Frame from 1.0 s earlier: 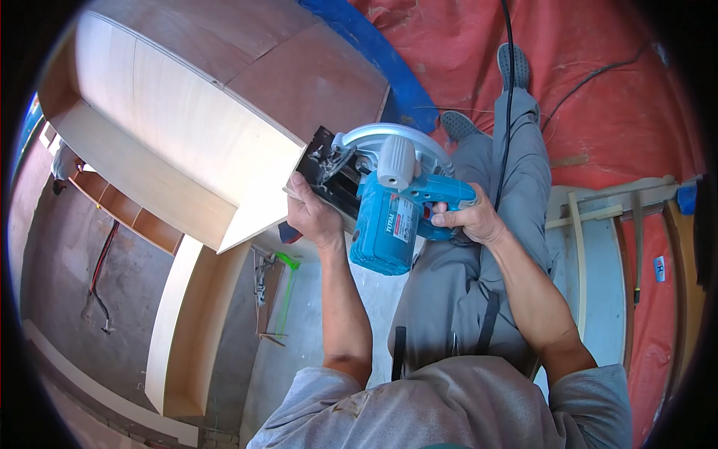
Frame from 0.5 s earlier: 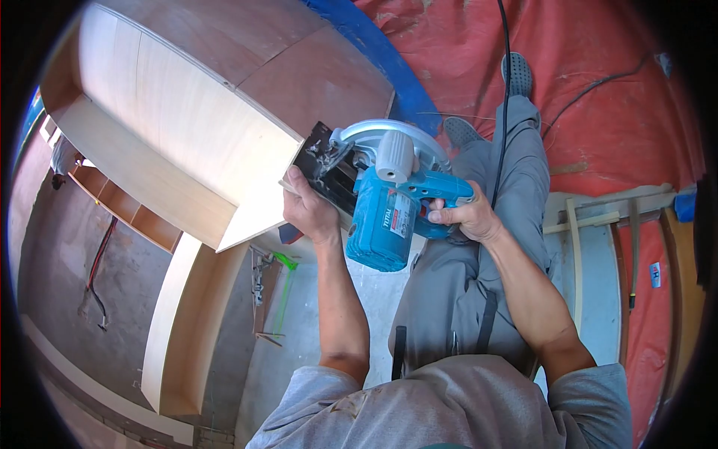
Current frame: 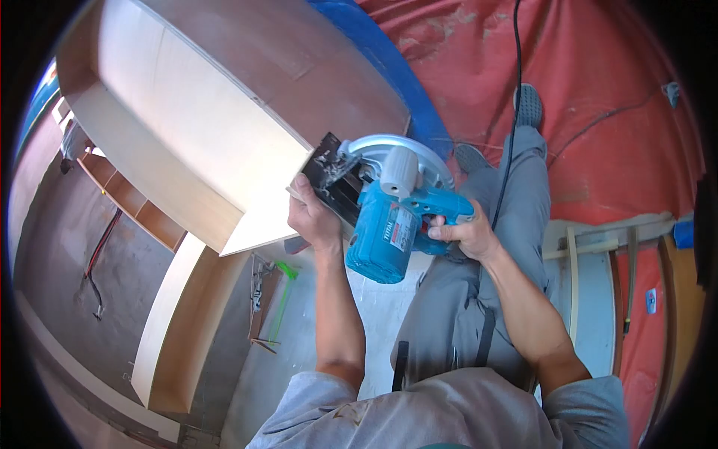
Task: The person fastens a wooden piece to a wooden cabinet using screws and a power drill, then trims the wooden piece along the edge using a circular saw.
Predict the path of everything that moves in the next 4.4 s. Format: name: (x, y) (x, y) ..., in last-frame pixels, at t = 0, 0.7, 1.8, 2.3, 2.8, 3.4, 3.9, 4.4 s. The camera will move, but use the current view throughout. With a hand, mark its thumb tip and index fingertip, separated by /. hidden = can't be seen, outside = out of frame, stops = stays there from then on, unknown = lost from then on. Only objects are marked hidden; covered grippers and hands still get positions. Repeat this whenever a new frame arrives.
left hand: (297, 177)/(311, 175) (298, 178)/(313, 176) (315, 174)/(314, 175) stops

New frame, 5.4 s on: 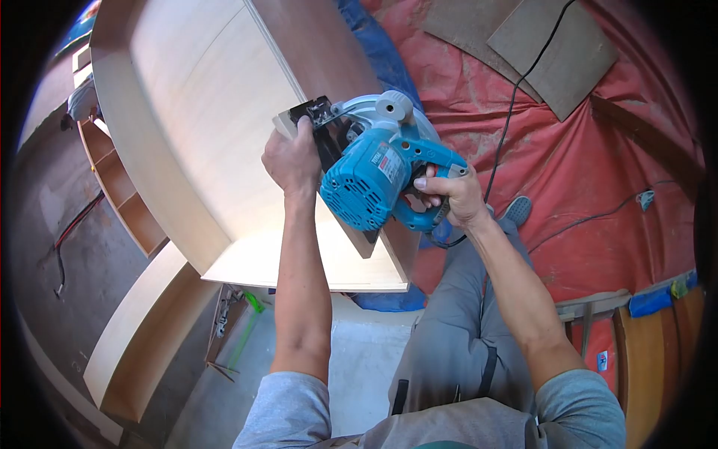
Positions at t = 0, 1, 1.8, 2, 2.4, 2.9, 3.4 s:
teal circular saw with wooden guide: (376, 165) (371, 165) (370, 163) (369, 161) (360, 169) (361, 171) (357, 180)
left hand: (303, 118)/(302, 128) (306, 108)/(300, 119) (317, 137)/(301, 146) (313, 137)/(299, 144) (298, 140)/(282, 152) (293, 139)/(278, 150) (283, 146)/(267, 156)
right hand: (420, 183)/(429, 176) (416, 184)/(423, 178) (416, 181)/(426, 175) (416, 184)/(424, 175) (413, 193)/(423, 185) (414, 196)/(426, 189) (417, 206)/(428, 196)

